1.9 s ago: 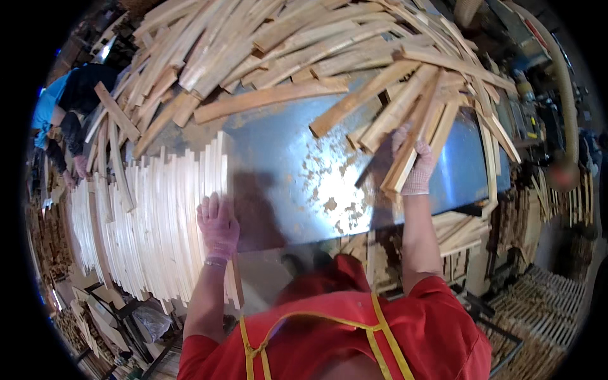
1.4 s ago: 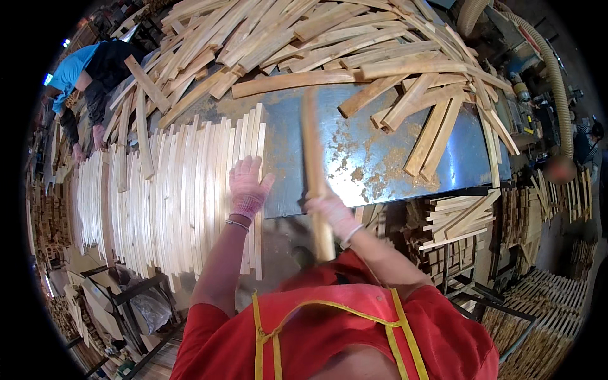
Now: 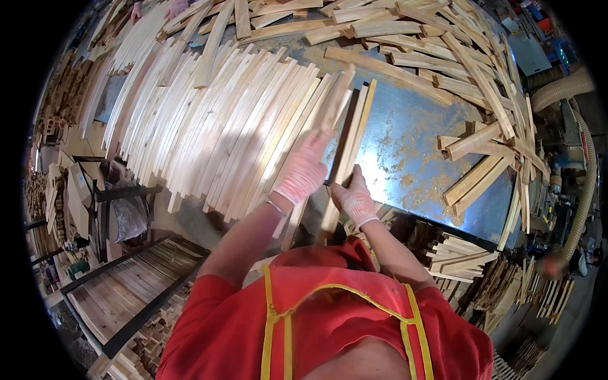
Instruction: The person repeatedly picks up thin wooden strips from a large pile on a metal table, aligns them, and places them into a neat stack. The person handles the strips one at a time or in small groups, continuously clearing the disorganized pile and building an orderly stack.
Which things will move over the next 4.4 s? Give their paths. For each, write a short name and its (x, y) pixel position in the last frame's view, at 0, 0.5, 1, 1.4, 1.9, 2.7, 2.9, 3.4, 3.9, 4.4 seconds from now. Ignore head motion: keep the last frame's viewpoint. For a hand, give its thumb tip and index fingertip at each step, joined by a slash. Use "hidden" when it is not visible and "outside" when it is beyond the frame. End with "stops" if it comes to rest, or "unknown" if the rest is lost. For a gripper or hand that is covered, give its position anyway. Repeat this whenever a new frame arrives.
pair of tan wooden strips: (350, 152) (342, 130) (342, 130) hidden hidden hidden hidden hidden hidden hidden
wide brown wooden strip: (320, 128) (236, 124) stops
tan wooden strip: (480, 81) (480, 81) (464, 75) (348, 133) (181, 105) (174, 141) stops
light wooden strip: hidden hidden hidden hidden hidden (489, 164) (436, 168) (338, 142) (338, 142) hidden
light wooden strip: hidden hidden hidden hidden hidden (494, 134) (494, 134) (494, 134) (448, 131) (348, 141)
left hand: (323, 161)/(328, 137) (298, 143)/(293, 117) (329, 170)/(332, 143) (344, 171)/(351, 149) (183, 146)/(179, 131) (311, 171)/(314, 155) (311, 173)/(313, 155) (328, 176)/(326, 146) (326, 178)/(327, 149) (335, 177)/(339, 150)
right hand: (335, 186)/(356, 169) (421, 125)/(429, 115) (470, 122)/(478, 110) (365, 194)/(375, 180) (317, 194)/(328, 172) (477, 167)/(481, 166) (405, 197)/(406, 180) (424, 126)/(429, 124) (438, 128)/(444, 118) (454, 102)/(450, 104)

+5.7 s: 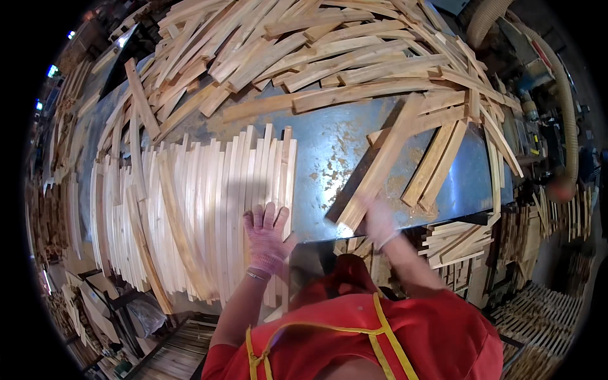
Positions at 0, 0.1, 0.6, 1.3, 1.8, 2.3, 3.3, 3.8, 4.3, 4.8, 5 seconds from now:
tan wooden strip: (380, 163) (331, 185) (298, 191) (298, 191) (298, 191) hidden hidden hidden hidden hidden hidden
long pale wooden strip: (366, 93) (366, 93) (364, 97) outside hidden hidden hidden hidden hidden hidden hidden
small bunch of wooden strips: hidden hidden (416, 75) (416, 75) (399, 86) (337, 154) (347, 195) (316, 188) hidden hidden hidden
tan wooden strip: (418, 126) (418, 126) (418, 126) (418, 126) (418, 126) (418, 126) (418, 126) (425, 130) (346, 211) (317, 201) hidden
batch of pale wooden strips: hidden hidden hidden hidden hidden hidden hidden hidden (288, 209) (289, 220) (306, 208)
left hand: (294, 236)/(284, 210) (300, 233)/(289, 207) (304, 230)/(297, 207) (301, 231)/(294, 208) (302, 236)/(297, 208) (326, 231)/(314, 210) (310, 245)/(298, 224) (317, 238)/(310, 214) (299, 251)/(291, 231) (254, 287)/(263, 282) (305, 299)/(306, 287)
right hand: (356, 194)/(356, 191) (315, 254)/(316, 245) (375, 89)/(375, 92) (401, 43)/(407, 30) (411, 98)/(401, 78) (348, 142)/(330, 148) (335, 212)/(340, 205) (413, 126)/(411, 129) (337, 233)/(340, 222) (323, 215)/(337, 193) (338, 192)/(351, 173)

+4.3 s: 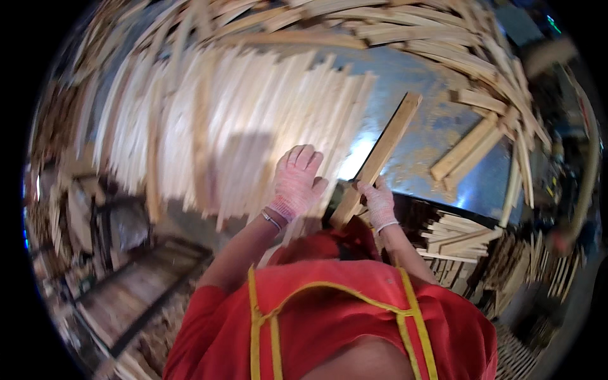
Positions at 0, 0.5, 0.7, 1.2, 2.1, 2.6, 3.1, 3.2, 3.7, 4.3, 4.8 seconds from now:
tan wooden strip: (378, 157) (353, 139) hidden hidden hidden hidden hidden hidden hidden hidden hidden
batch of pale wooden strips: (323, 138) (316, 153) (338, 144) (345, 137) (328, 150) (327, 153) (322, 159) (318, 160) (325, 161) (318, 161) (318, 161)
bunch of yellowish wooden strips: hidden hidden hidden hidden hidden hidden hidden hidden hidden (394, 118) (365, 128)
left hand: (320, 184)/(319, 160) (255, 216)/(265, 215) (306, 241)/(309, 229) (339, 130)/(310, 123) (276, 155)/(282, 127) (277, 232)/(278, 225) (294, 230)/(304, 228) (292, 229)/(302, 230) (292, 228)/(297, 231) (263, 207)/(271, 208) (251, 172)/(262, 166)
right hand: (359, 181)/(363, 173) (351, 157)/(367, 144) (372, 140)/(387, 129) (374, 122)/(379, 117) (361, 167)/(373, 145) (359, 157)/(366, 133) (364, 162)/(373, 147) (353, 159)/(364, 142) (336, 162)/(347, 152) (364, 172)/(388, 150) (340, 172)/(367, 149)

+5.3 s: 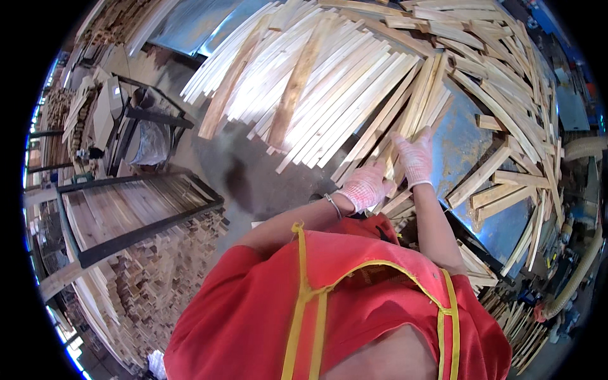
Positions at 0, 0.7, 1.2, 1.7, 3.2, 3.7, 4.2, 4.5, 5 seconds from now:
wide brown wooden strip: (297, 81) (297, 81) (297, 81) (297, 81) (301, 66) (209, 30) hidden hidden hidden
tan wooden strip: (231, 76) (231, 76) (231, 76) (231, 76) (236, 71) (177, 43) (155, 35) stops
batch of pale wooden strips: (409, 146) (409, 146) (409, 146) (409, 146) (374, 91) (255, 34) (223, 19) stops
bunch of yellowish wooden strips: (415, 114) (418, 110) (419, 107) (388, 82) (334, 35) (216, 2) (188, 2) (188, 2) hidden
left hand: (390, 181)/(381, 162) (284, 149)/(292, 154) (334, 158)/(340, 126) (364, 130)/(354, 92) (338, 108)/(328, 77) (227, 52)/(227, 35) (221, 49)/(222, 35) (216, 46)/(219, 34) outside
right hand: (402, 139)/(425, 129) (397, 143)/(432, 133) (388, 137)/(417, 129) (435, 138)/(445, 133) (385, 128)/(392, 143) (261, 47)/(268, 63) (235, 17)/(243, 15) outside outside

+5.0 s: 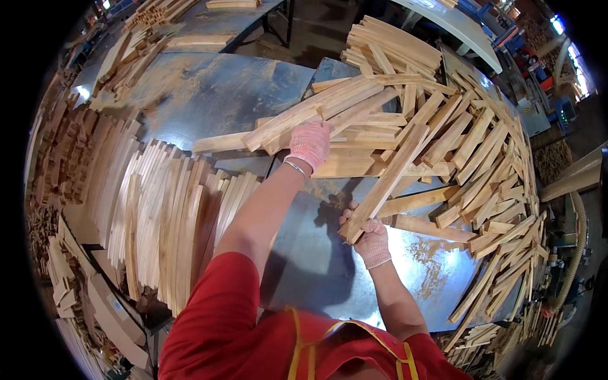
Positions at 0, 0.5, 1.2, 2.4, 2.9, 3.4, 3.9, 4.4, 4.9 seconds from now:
flat tan wooden strip: (385, 183) (369, 176) (341, 218) (299, 240) (299, 240) hidden hidden hidden hidden
pair of pale wooden strips: (313, 112) (320, 110) (313, 208) (284, 237) (284, 237) hidden hidden hidden hidden
whitish wooden strip: hidden hidden (335, 125) (340, 114) (334, 113) (343, 180) (303, 253) (290, 249) hidden
long light wooden strip: (275, 136) (275, 136) (275, 136) (275, 136) (331, 159) (388, 241) (314, 248) (301, 247) hidden
light wooden strip: hidden hidden hidden hidden hidden (423, 258) (423, 258) (401, 234) (382, 236)
tan wooden strip: hidden hidden hidden hidden hidden (445, 267) (445, 267) (388, 287) (295, 306)
left hand: (330, 146)/(323, 131) (297, 148)/(288, 114) (293, 279)/(278, 263) (292, 127)/(296, 110) (286, 133)/(289, 112) (306, 244)/(304, 220) (301, 291)/(292, 268) (339, 255)/(340, 232) (324, 289)/(317, 259)
right hand: (365, 222)/(356, 207) (360, 208)/(349, 201) (312, 286)/(324, 267) (343, 208)/(350, 197) (358, 171)/(357, 155) (360, 287)/(371, 271) (394, 288)/(410, 275) (392, 279)/(409, 266) (318, 285)/(309, 274)

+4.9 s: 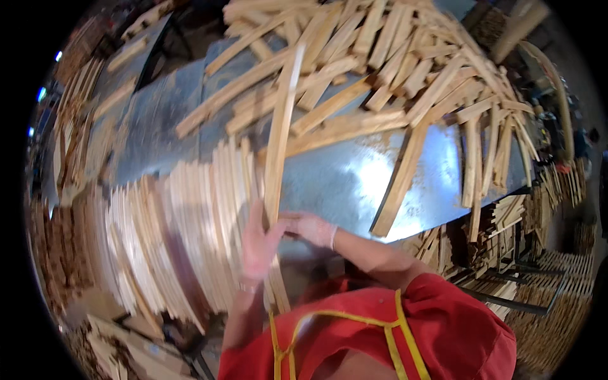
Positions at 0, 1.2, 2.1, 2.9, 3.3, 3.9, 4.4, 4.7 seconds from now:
light wooden strip: (281, 133) (256, 219) hidden hidden hidden hidden hidden hidden
tan wooden strip: (274, 256) (262, 212) hidden hidden hidden hidden hidden hidden
thin pale wooden strip: hidden (344, 166) (279, 226) (247, 217) hidden hidden hidden hidden
yellowish wooden strip: hidden (426, 142) (370, 210) (434, 168) (412, 178) (429, 205) (424, 192) (358, 216)
pair of light wooden strips: hidden hidden hidden hidden (481, 182) (481, 182) (475, 161) (442, 151)
left hand: (283, 223)/(263, 200) (285, 252)/(265, 237) (275, 296)/(284, 290) (263, 270)/(239, 248) (209, 277)/(186, 266) (351, 239)/(348, 212) (350, 236)/(343, 225) (323, 245)/(307, 229)
right hand: (279, 224)/(270, 220) (346, 174)/(342, 168) (367, 219)/(378, 191) (278, 230)/(271, 215) (351, 203)/(346, 181) (452, 181)/(465, 179) (470, 154)/(482, 146) (434, 149)/(446, 134)

